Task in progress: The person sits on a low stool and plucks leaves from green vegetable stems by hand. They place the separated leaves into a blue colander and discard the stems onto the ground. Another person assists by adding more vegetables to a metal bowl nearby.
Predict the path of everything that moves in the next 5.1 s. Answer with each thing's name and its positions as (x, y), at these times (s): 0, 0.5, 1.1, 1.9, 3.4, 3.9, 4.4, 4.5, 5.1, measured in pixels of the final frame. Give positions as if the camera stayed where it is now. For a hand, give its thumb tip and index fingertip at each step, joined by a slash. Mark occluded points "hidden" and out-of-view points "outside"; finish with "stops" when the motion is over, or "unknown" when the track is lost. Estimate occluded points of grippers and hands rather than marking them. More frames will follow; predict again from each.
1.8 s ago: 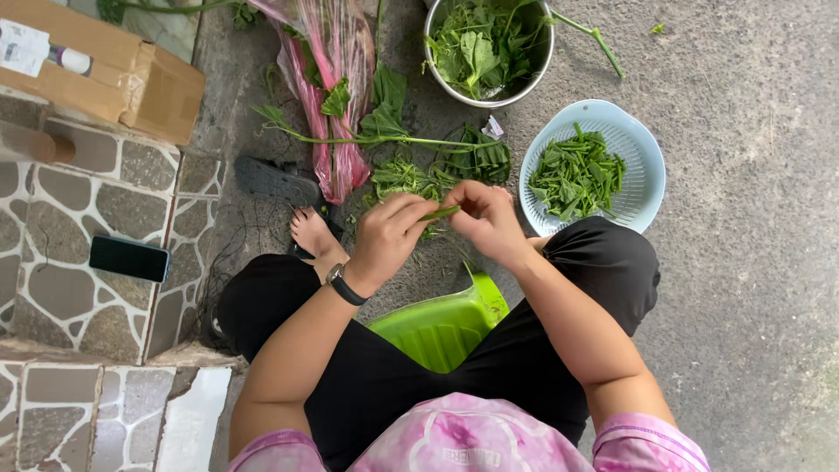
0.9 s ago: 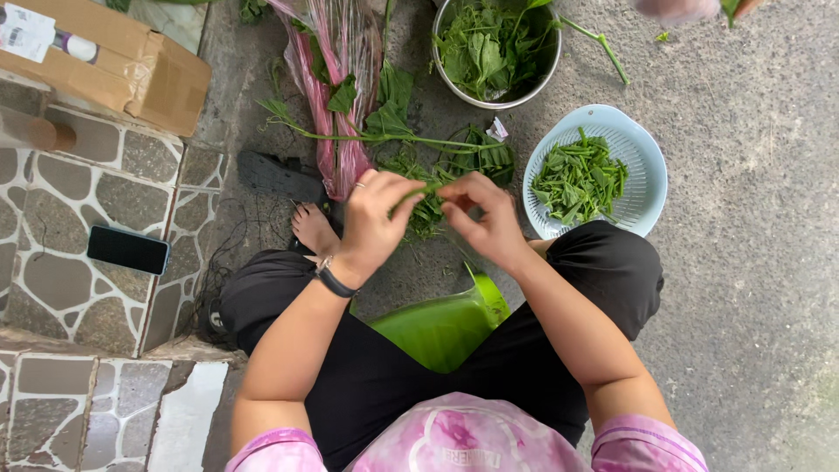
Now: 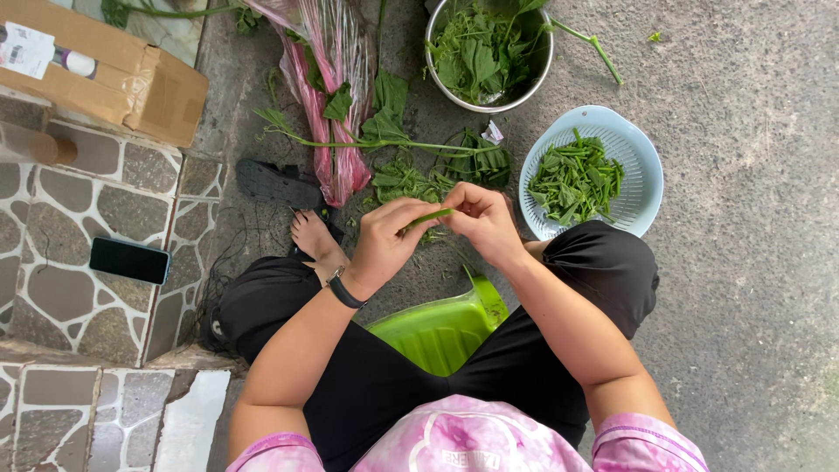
short green stem piece: (430, 218) (381, 179) (338, 164) (417, 193) (437, 209) (436, 216) (436, 225) (436, 220) (442, 220)
left hand: (436, 216)/(443, 204) (378, 174)/(382, 167) (351, 165)/(361, 160) (418, 195)/(416, 193) (432, 215)/(437, 203) (434, 220)/(439, 211) (431, 227)/(441, 214) (429, 225)/(443, 207) (437, 219)/(444, 214)
right hand: (439, 216)/(440, 212) (444, 208)/(441, 209) (436, 208)/(425, 201) (436, 216)/(427, 201) (444, 205)/(441, 201) (434, 222)/(434, 209) (534, 158)/(532, 157) (558, 168)/(568, 157) (446, 222)/(443, 212)

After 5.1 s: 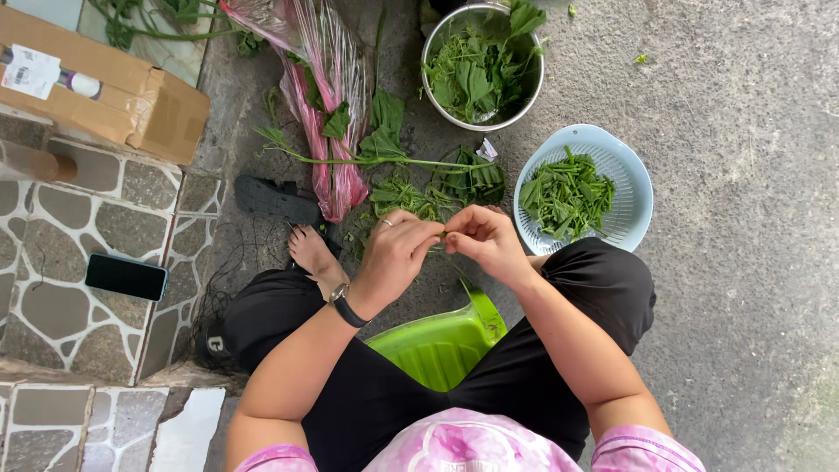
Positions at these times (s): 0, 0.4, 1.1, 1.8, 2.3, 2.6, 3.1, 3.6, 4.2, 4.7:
short green stem piece: (442, 236) (441, 235) (447, 230) (343, 172) (432, 218) (439, 225) (441, 226) (444, 229) (362, 187) (406, 205)
left hand: (438, 235)/(444, 231) (435, 233)/(444, 227) (442, 232)/(445, 224) (316, 168)/(330, 163) (425, 222)/(433, 217) (425, 227)/(436, 222) (431, 235)/(442, 220) (430, 236)/(443, 227) (351, 175)/(355, 175) (386, 188)/(388, 181)
right hand: (446, 238)/(443, 228) (442, 239)/(443, 229) (451, 230)/(457, 225) (464, 221)/(470, 217) (441, 222)/(437, 214) (451, 230)/(446, 230) (438, 227)/(444, 230) (442, 231)/(447, 233) (450, 224)/(442, 226) (433, 229)/(427, 210)

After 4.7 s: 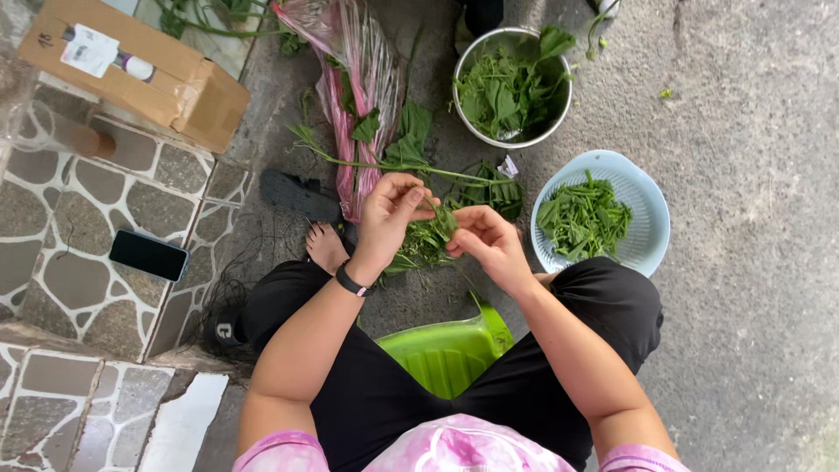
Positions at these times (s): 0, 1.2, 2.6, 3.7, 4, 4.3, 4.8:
short green stem piece: (434, 208) (407, 190) (453, 224) (598, 217) hidden hidden hidden
left hand: (418, 189)/(420, 183) (408, 187)/(419, 187) (441, 209)/(453, 223) (426, 196)/(420, 162) (362, 159)/(359, 139) (340, 149)/(337, 132) (312, 140)/(314, 127)
right hand: (457, 234)/(453, 215) (456, 222)/(454, 208) (463, 227)/(459, 210) (571, 212)/(574, 200) (549, 181)/(561, 161) (467, 183)/(473, 181) (495, 167)/(483, 176)

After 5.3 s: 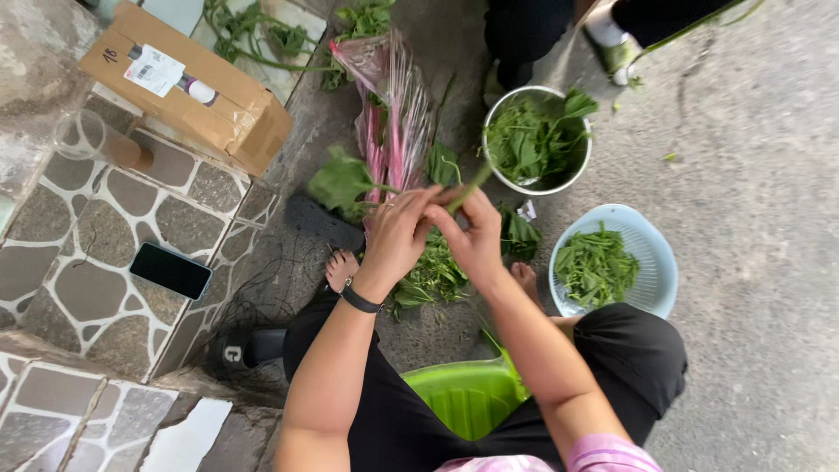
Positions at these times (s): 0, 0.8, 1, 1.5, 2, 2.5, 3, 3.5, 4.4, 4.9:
long leafy green vine: (417, 198) (371, 189) (380, 176) (460, 242) (368, 202) (370, 263) (455, 250) stops
large green leaf with stalk: hidden hidden hidden hidden (595, 247) (570, 240) (510, 257) (431, 232) (460, 218) (503, 259)
left hand: (428, 219)/(440, 188) (410, 179)/(415, 171) (407, 176)/(411, 162) (481, 240)/(481, 229) (390, 204)/(382, 193) (422, 257)/(405, 226) (500, 241)/(505, 224) (434, 211)/(440, 192) (483, 259)/(506, 252) (504, 275)/(513, 251)
right hand: (423, 210)/(431, 199) (545, 331)/(524, 342) (448, 299)/(446, 290) (478, 258)/(470, 236) (594, 259)/(590, 245) (571, 241)/(559, 226) (514, 245)/(507, 238) (489, 277)/(482, 262) (510, 269)/(504, 272) (509, 256)/(510, 262)

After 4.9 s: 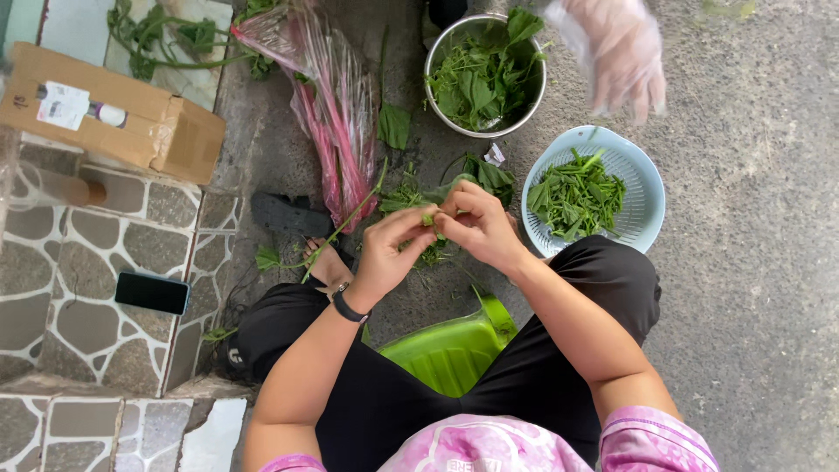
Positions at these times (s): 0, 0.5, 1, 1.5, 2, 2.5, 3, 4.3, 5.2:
large green leaf with stalk: (429, 218) (387, 199) (241, 185) (298, 186) (385, 209) (456, 271) (357, 222) (423, 279) (407, 258)
left hand: (432, 234)/(433, 208) (296, 178)/(321, 176) (138, 210)/(140, 192) (339, 197)/(344, 185) (423, 231)/(437, 218) (430, 239)/(438, 213) (269, 185)/(288, 176) (412, 206)/(432, 204) (407, 243)/(414, 210)
right hand: (435, 214)/(439, 219) (443, 206)/(445, 211) (457, 228)/(460, 228) (433, 225)/(442, 223) (443, 236)/(443, 233) (436, 229)/(437, 230) (437, 227)/(437, 230) (425, 232)/(414, 232) (467, 215)/(454, 201)

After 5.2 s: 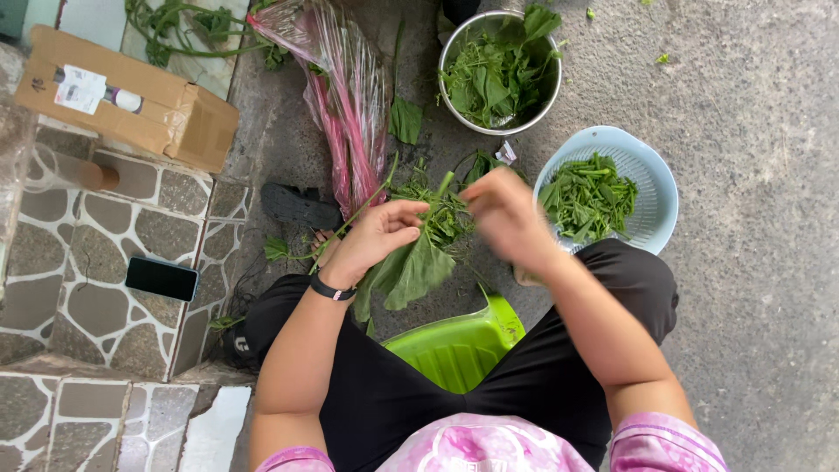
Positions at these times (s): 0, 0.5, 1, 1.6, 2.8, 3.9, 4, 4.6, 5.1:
long leafy green vine: (355, 214) (355, 214) (355, 214) (355, 214) (348, 142) (285, 197) (293, 196) (389, 184) (333, 170)
large green leaf with stalk: (417, 252) (413, 258) (398, 235) (424, 232) (424, 232) hidden hidden hidden hidden
left hand: (418, 236)/(426, 203) (416, 230)/(433, 197) (408, 208)/(428, 197) (337, 163)/(314, 133) (366, 165)/(370, 142) (294, 195)/(300, 159) (305, 194)/(311, 157) (429, 222)/(429, 216) (391, 192)/(394, 187)
right hand: (481, 210)/(468, 194) (541, 160)/(532, 154) (530, 171)/(526, 144) (484, 150)/(481, 146) (381, 135)/(375, 94) (446, 222)/(425, 199) (422, 229)/(406, 205) (430, 223)/(436, 221) (471, 230)/(462, 221)

